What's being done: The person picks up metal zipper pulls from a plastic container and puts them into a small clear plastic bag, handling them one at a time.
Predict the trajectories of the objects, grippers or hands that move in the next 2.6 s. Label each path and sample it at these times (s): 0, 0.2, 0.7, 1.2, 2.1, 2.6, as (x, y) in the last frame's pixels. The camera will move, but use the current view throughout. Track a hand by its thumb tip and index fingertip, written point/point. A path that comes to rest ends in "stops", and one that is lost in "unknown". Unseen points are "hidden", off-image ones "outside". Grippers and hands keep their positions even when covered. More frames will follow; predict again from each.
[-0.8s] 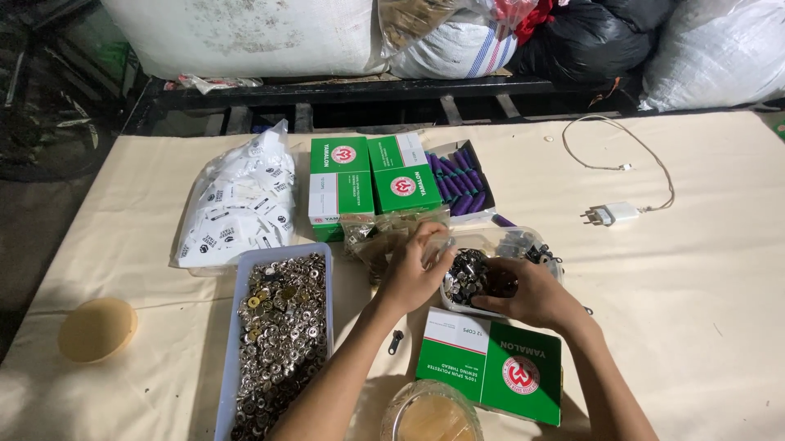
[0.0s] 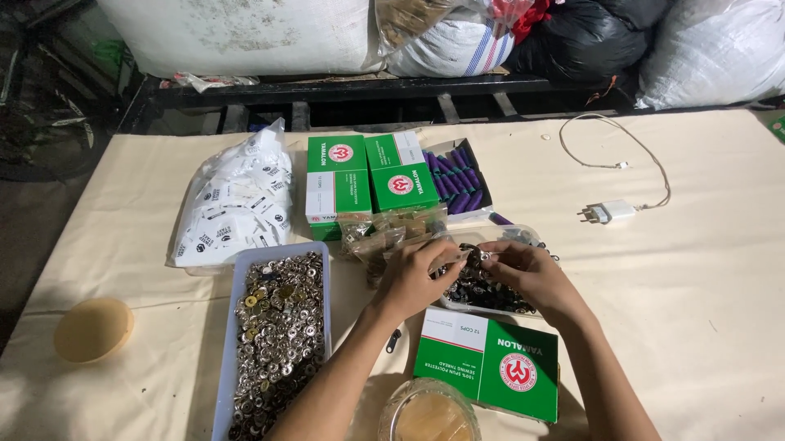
small clear plastic bag: (442, 258) (444, 261) (443, 260) (424, 242) (425, 246) (426, 248)
left hand: (459, 263)/(459, 257) (460, 267)/(462, 259) (459, 264)/(461, 256) (436, 237)/(438, 243) (444, 237)/(444, 248) (442, 238)/(441, 249)
right hand: (483, 264)/(479, 248) (482, 258)/(475, 249) (486, 266)/(481, 248) (479, 264)/(478, 252) (465, 275)/(459, 277) (461, 291)/(474, 260)

